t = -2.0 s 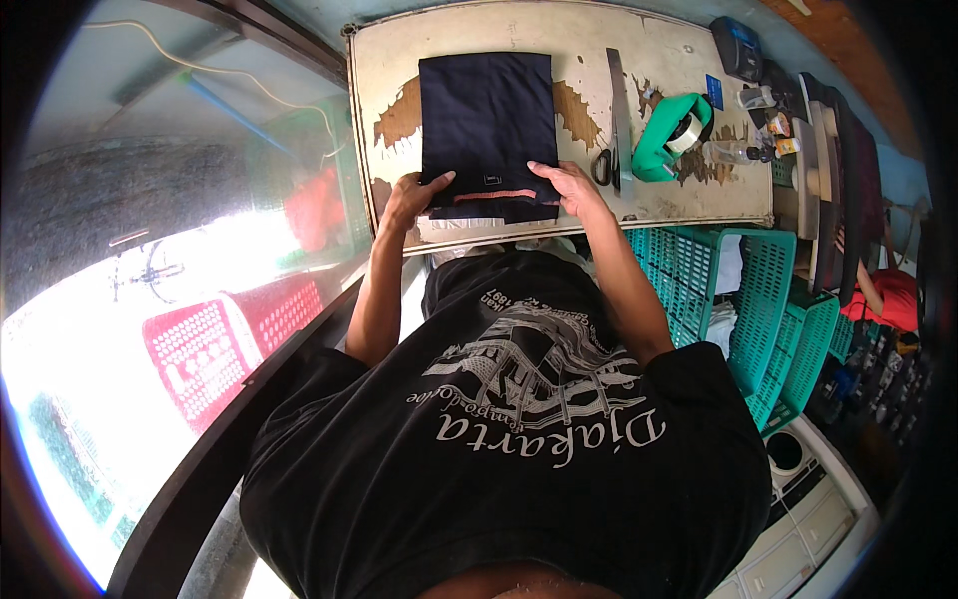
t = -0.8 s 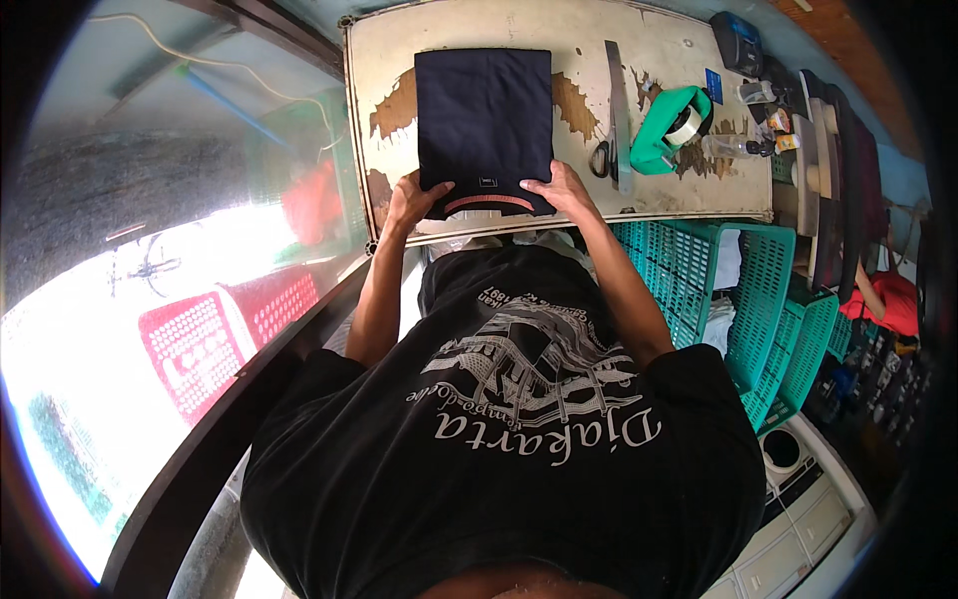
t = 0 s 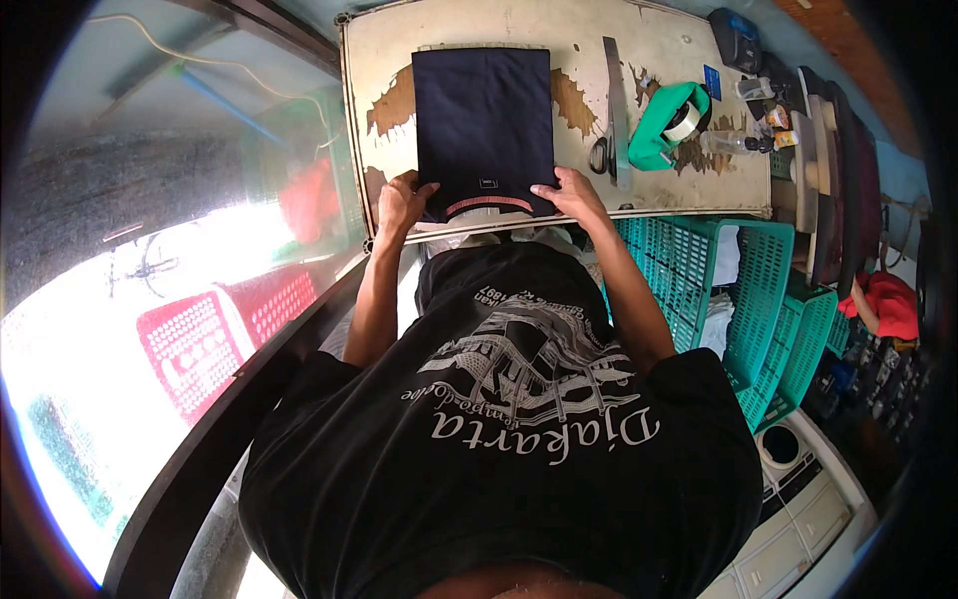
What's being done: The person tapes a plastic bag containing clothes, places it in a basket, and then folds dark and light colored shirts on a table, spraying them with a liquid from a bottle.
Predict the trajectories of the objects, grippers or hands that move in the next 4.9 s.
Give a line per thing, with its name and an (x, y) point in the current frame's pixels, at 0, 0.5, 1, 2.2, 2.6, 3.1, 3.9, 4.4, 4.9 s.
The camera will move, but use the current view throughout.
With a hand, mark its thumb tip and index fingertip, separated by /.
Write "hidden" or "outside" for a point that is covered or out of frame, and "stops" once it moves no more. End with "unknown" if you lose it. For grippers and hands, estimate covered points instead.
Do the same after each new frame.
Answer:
folded light checked shirt: (482, 214) (482, 214) (491, 157) (488, 192) (487, 195) (491, 192) (480, 204) stops
left hand: (441, 190)/(421, 184) (432, 87)/(411, 93) (420, 55)/(411, 63) (477, 82)/(471, 69) (486, 77)/(477, 64) (488, 75)/(482, 57) (410, 109)/(392, 91) (364, 155)/(356, 164) (402, 186)/(379, 185)
right hand: (536, 192)/(550, 179) (537, 87)/(551, 97) (539, 57)/(538, 63) (543, 157)/(575, 152) (545, 141)/(563, 149) (544, 121)/(566, 112) (527, 104)/(550, 73) (541, 133)/(564, 101) (535, 153)/(559, 117)

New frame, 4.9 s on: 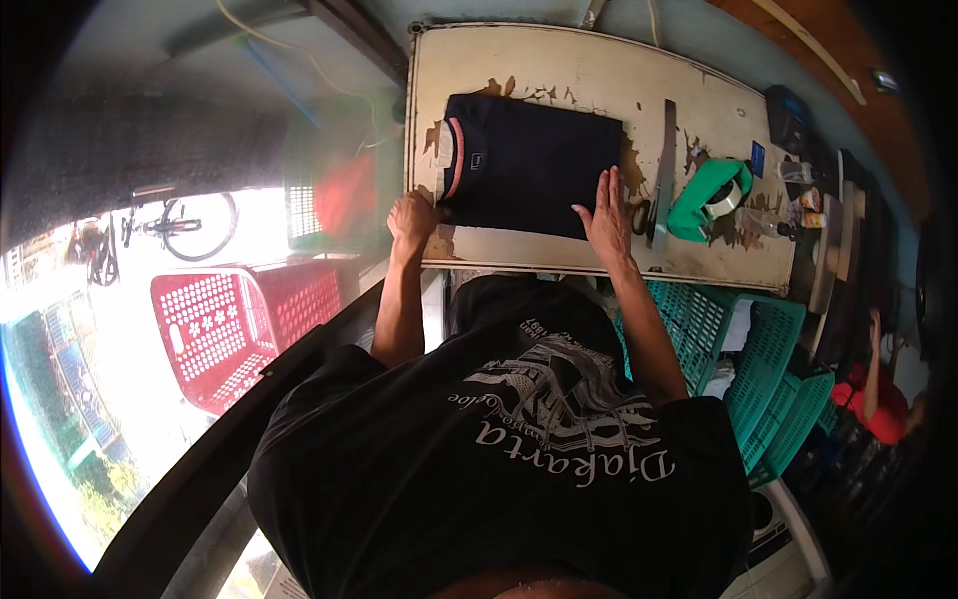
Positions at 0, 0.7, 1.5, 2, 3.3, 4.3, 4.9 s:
folded navy T-shirt with pink collar trim: (533, 166) (544, 146) (536, 147) (535, 145) (543, 152) (535, 156) (535, 170)
folded light checked shirt: (521, 244) (482, 197) (548, 250) stops
left hand: (446, 208)/(423, 201) (486, 125)/(479, 107) (487, 190)/(471, 193) (480, 179)/(479, 191) (496, 196)/(490, 182) (493, 214)/(477, 195) (491, 224)/(478, 202)
right hand: (581, 201)/(610, 171) (586, 177)/(598, 175) (592, 193)/(584, 201) (582, 179)/(579, 182) (582, 193)/(582, 180) (577, 206)/(582, 195) (578, 236)/(591, 218)

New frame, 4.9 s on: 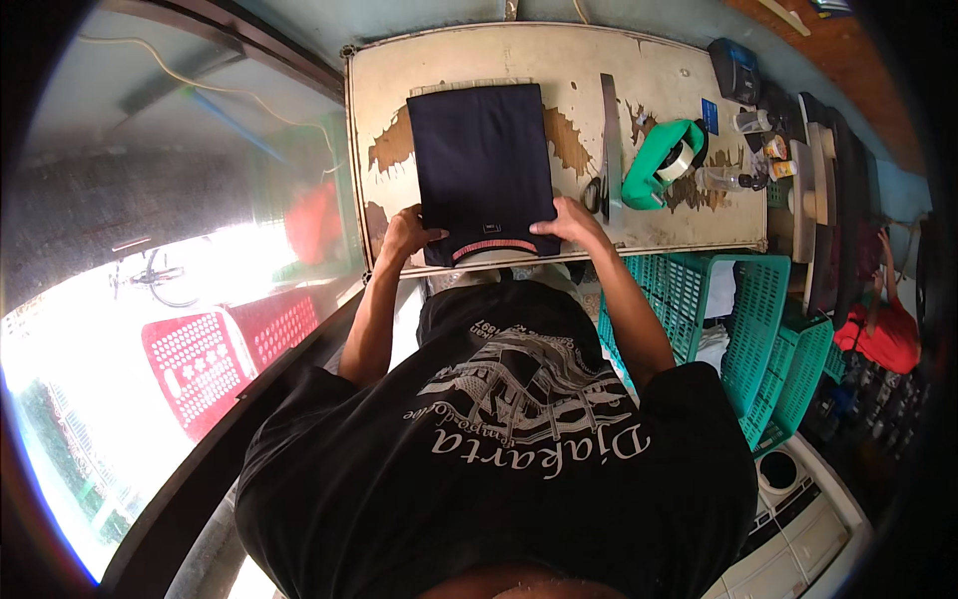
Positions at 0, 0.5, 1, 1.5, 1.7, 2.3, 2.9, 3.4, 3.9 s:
folded navy T-shirt with pink collar trim: (482, 168) (485, 165) (485, 161) (482, 161) (482, 158) (485, 160) (470, 191) (478, 194) (469, 183)
left hand: (446, 228)/(432, 208) (419, 102)/(414, 116) (418, 101)/(409, 104) (483, 127)/(475, 96) (474, 122)/(465, 91) (430, 190)/(432, 207) (388, 202)/(375, 203) (411, 187)/(387, 189) (398, 183)/(381, 184)
right hand: (535, 226)/(547, 206) (531, 96)/(536, 112) (534, 89)/(538, 91) (490, 127)/(494, 95) (499, 119)/(512, 86) (496, 101)/(504, 75) (542, 204)/(573, 206) (542, 195)/(567, 195) (534, 170)/(554, 172)

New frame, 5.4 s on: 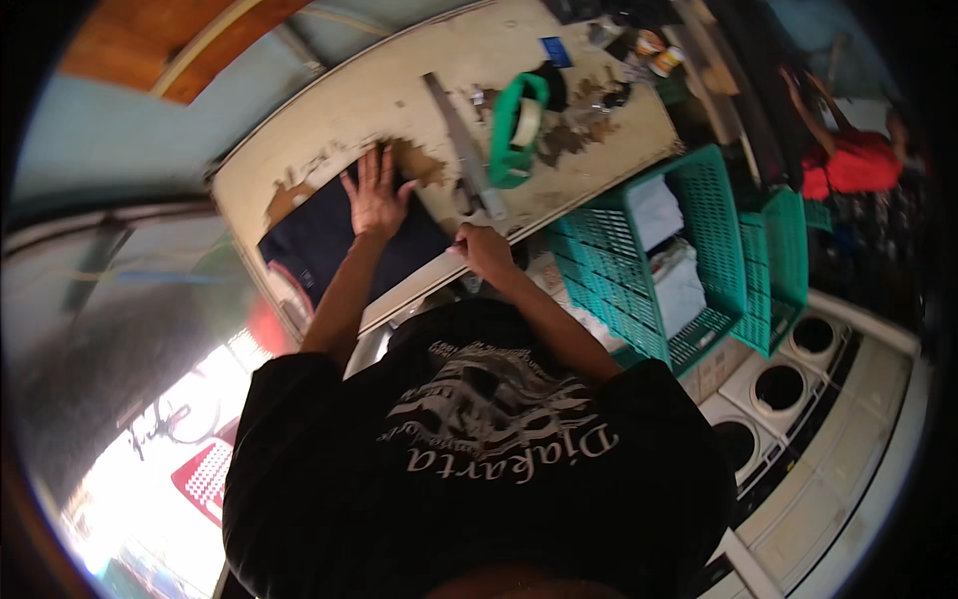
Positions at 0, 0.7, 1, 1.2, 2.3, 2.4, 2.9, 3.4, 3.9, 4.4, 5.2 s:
folded navy T-shirt with pink collar trim: (356, 243) (351, 236) (338, 256) (338, 256) (337, 246) (342, 243) (318, 283) (290, 299) (334, 259) (333, 258) (330, 272)
clear spray bottle with black nozzle: (596, 117) (605, 127) (531, 252) (481, 275) (509, 295) (511, 290) (450, 250) (445, 268) (464, 231) (392, 264) (468, 243)
left hand: (414, 181)/(389, 147) (412, 181)/(390, 147) (374, 175)/(351, 155) (284, 229)/(280, 222) (415, 179)/(394, 190) (426, 179)/(402, 187) (342, 220)/(341, 215) (319, 227)/(315, 228) (410, 217)/(397, 208) (321, 324)/(310, 306) (313, 265)/(299, 270)
right hand: (457, 244)/(468, 235) (628, 107)/(627, 95) (528, 191)/(510, 200) (452, 232)/(449, 236) (476, 275)/(479, 260) (484, 263)/(484, 252) (449, 192)/(425, 205) (418, 228)/(411, 243) (435, 173)/(430, 187) (362, 292)/(370, 258) (405, 201)/(425, 202)

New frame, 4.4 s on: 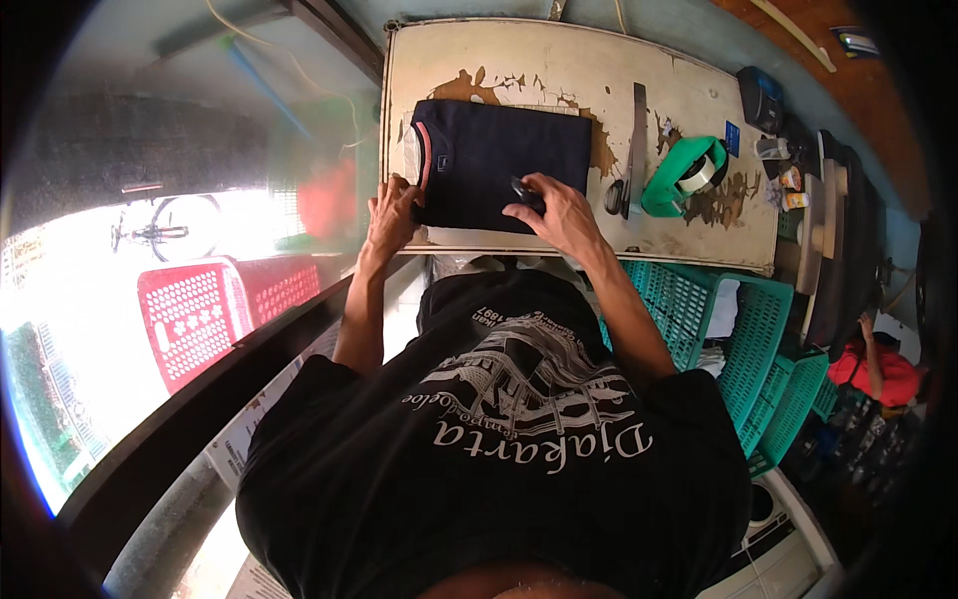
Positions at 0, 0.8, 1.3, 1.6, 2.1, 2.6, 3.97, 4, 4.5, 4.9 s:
clear spray bottle with black nozzle: (542, 207) (610, 233) (689, 103) stops
left hand: (412, 221)/(417, 198) (449, 164)/(429, 160) (439, 159)/(403, 154) (440, 160)/(410, 165) (446, 148)/(420, 159) (442, 137)/(433, 145) (430, 165)/(406, 166) (432, 163)/(408, 163) (437, 137)/(415, 135) (437, 139)/(413, 136)
right hand: (507, 211)/(527, 189) (594, 164)/(598, 178) (692, 68)/(718, 85) (696, 66)/(723, 88) (638, 128)/(653, 126) (568, 148)/(594, 137) (564, 169)/(581, 174) (566, 167)/(583, 172) (573, 162)/(589, 168) (574, 162)/(589, 170)

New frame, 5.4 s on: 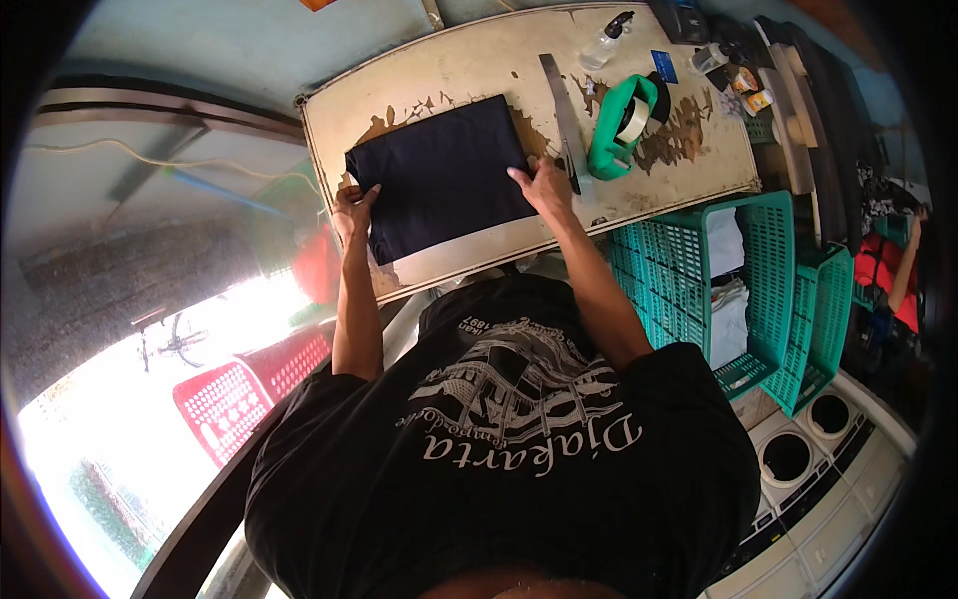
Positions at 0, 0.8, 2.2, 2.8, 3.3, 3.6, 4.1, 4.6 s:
clear spray bottle with black nozzle: (603, 45) (603, 45) (599, 45) (516, 227) (528, 254) (570, 128) (602, 41) (657, 56)
left hand: (378, 187)/(357, 189) (387, 160)/(365, 140) (454, 247)/(449, 239) (355, 191)/(355, 188) (433, 151)/(427, 138) (428, 145)/(428, 138) (467, 209)/(467, 201) (618, 201)/(621, 192)
right hand: (516, 172)/(539, 171) (498, 197)/(510, 158) (587, 20)/(632, 11) (483, 185)/(483, 191) (487, 221)/(504, 218) (542, 80)/(563, 78) (580, 11)/(618, 10) (658, 105)/(673, 93)

